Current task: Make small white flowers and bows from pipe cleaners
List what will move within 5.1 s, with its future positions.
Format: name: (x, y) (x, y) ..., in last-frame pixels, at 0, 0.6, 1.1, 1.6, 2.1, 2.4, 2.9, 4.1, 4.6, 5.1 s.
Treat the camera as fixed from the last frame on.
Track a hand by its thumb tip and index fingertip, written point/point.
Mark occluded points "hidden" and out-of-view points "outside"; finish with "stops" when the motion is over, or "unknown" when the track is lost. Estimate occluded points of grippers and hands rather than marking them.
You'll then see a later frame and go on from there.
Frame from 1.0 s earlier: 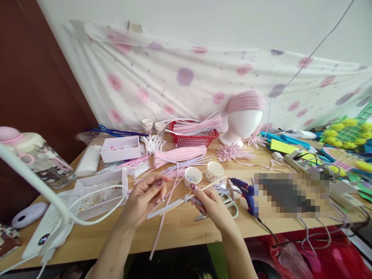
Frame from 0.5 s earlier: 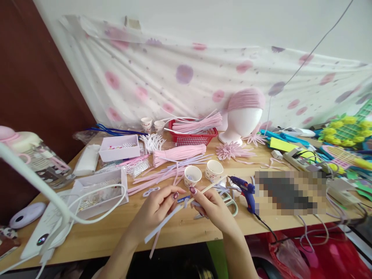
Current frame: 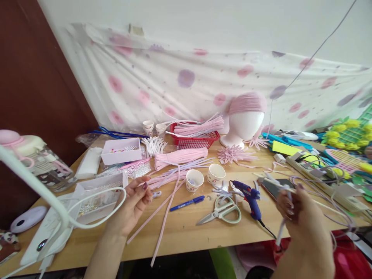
thin wooden stick: (207, 196) (221, 189) (213, 187) (234, 178) (227, 170) (225, 174) (219, 180) (202, 178) (203, 185) (204, 194)
lavender-white pipe cleaner: (193, 190) (197, 169) (196, 167) (212, 161) (217, 162) (213, 165) (203, 170) (197, 177) (193, 183) (189, 189)
left hand: (151, 186)/(149, 180) (186, 199)/(175, 194) (190, 184)/(182, 177) (191, 193)/(195, 184) (181, 195)/(177, 197) (207, 193)/(209, 186) (190, 187)/(194, 188) unknown

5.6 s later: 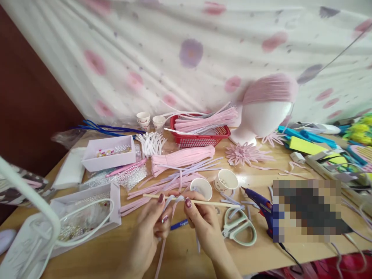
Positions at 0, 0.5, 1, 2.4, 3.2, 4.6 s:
thin wooden stick: (194, 201) (191, 224) (186, 250) (203, 247) (198, 252) outside
lavender-white pipe cleaner: (178, 198) (181, 225) (184, 251) (195, 248) (191, 255) (200, 278)
left hand: (170, 199)/(174, 203) (175, 231)/(177, 226) (182, 267)/(183, 260) (195, 250)/(187, 248) (190, 257)/(183, 252) (191, 269)/(194, 273)
right hand: (185, 197)/(174, 203) (186, 233)/(171, 237) (187, 250)/(193, 275) (205, 230)/(202, 247) (202, 237)/(200, 251) (204, 259)/outside

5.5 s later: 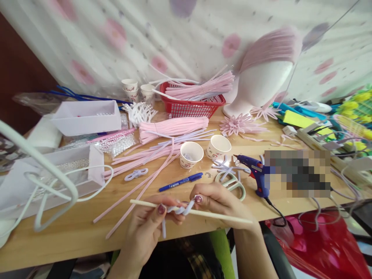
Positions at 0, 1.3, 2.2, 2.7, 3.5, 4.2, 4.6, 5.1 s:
thin wooden stick: (191, 212) (182, 196) (147, 189) (128, 175) (151, 176) (167, 186) (189, 199) (194, 192)
lavender-white pipe cleaner: (181, 210) (179, 197) (150, 188) (132, 173) (149, 177) (167, 187) (183, 199) (186, 192)
left hand: (168, 205)/(171, 205) (169, 199)/(173, 198) (151, 187)/(155, 181) (126, 169)/(133, 164) (149, 172)/(157, 169) (166, 188)/(170, 181) (187, 199)/(189, 197) (175, 189)/(177, 190)
right hand: (193, 198)/(200, 217) (197, 191)/(192, 215) (184, 200)/(180, 217) (204, 196)/(196, 200) (183, 197)/(174, 207) (216, 207)/(203, 208) (204, 188)/(195, 203) (203, 191)/(203, 193)

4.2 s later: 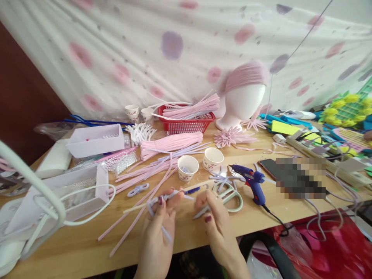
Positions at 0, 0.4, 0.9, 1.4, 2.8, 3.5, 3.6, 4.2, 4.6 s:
thin wooden stick: (166, 197) (186, 208) (190, 202) (197, 203) (199, 215) (191, 216) (192, 216) (191, 216) (190, 220)
lavender-white pipe cleaner: (166, 198) (180, 208) (183, 202) (190, 204) (192, 217) (188, 217) (187, 217) (187, 218) (186, 221)
left hand: (165, 198)/(169, 193) (183, 206)/(186, 207) (173, 199)/(176, 201) (184, 204)/(183, 205) (188, 220)/(186, 218) (181, 216)/(176, 217) (181, 216)/(176, 216) (181, 219)/(177, 216) (180, 222)/(183, 220)
right hand: (208, 212)/(200, 217) (198, 197)/(193, 212) (198, 200)/(199, 202) (201, 201)/(188, 207) (204, 220)/(192, 207) (208, 207)/(193, 222) (206, 207)/(194, 224) (204, 208)/(195, 236) (203, 209)/(195, 237)

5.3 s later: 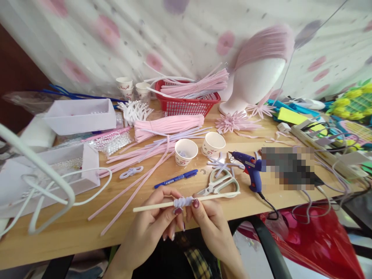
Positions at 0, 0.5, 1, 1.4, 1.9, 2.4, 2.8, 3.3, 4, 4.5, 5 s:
thin wooden stick: (187, 201) (187, 190) (190, 205) (197, 213) (197, 204) (198, 185) (195, 188) (194, 191) (147, 180) stops
lavender-white pipe cleaner: (184, 202) (183, 190) (185, 201) (193, 209) (197, 202) (201, 185) (197, 187) (210, 184) (201, 190) (183, 209) (179, 204)
left hand: (181, 202)/(179, 201) (189, 195)/(176, 203) (197, 223)/(180, 213) (193, 219)/(191, 200) (179, 210)/(185, 211) (179, 198)/(173, 187) (173, 196)/(175, 194) (167, 207)/(168, 203) (157, 207)/(160, 191) (187, 214)/(188, 200) (182, 203)/(182, 201)
right hand: (192, 199)/(192, 229) (194, 180)/(187, 211) (192, 195)/(193, 213) (203, 205)/(201, 224) (205, 198)/(202, 220) (205, 177)/(203, 201) (193, 185)/(188, 190) (204, 180)/(204, 196) (198, 193)/(199, 204) (185, 203)/(181, 219) (186, 191)/(180, 200)

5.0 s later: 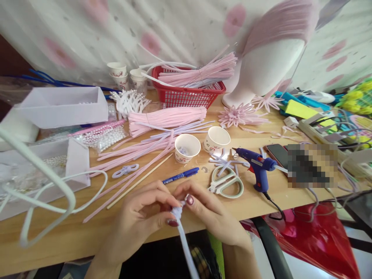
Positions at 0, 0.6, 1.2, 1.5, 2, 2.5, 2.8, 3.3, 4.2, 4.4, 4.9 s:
lavender-white pipe cleaner: (178, 212) (178, 220) (177, 219) (177, 210) (184, 209) (183, 210) (185, 206) (180, 204) (184, 219) (180, 217) (178, 214)
left hand: (182, 212)/(182, 208) (180, 230)/(178, 218) (183, 229)/(171, 213) (183, 216)/(170, 205) (183, 215)/(172, 207) (184, 214)/(175, 204) (186, 207)/(180, 202) (184, 206)/(171, 193) (186, 226)/(178, 219) (181, 222)/(174, 212) (177, 215)/(177, 203)
right hand: (186, 197)/(179, 205) (192, 203)/(187, 205) (196, 257)/(197, 244) (187, 222)/(198, 227) (191, 218)/(196, 231) (193, 224)/(191, 235) (188, 217)/(189, 226) (188, 220)/(188, 231) (191, 231)/(195, 246) (188, 227)/(188, 238) (189, 223)/(184, 232)

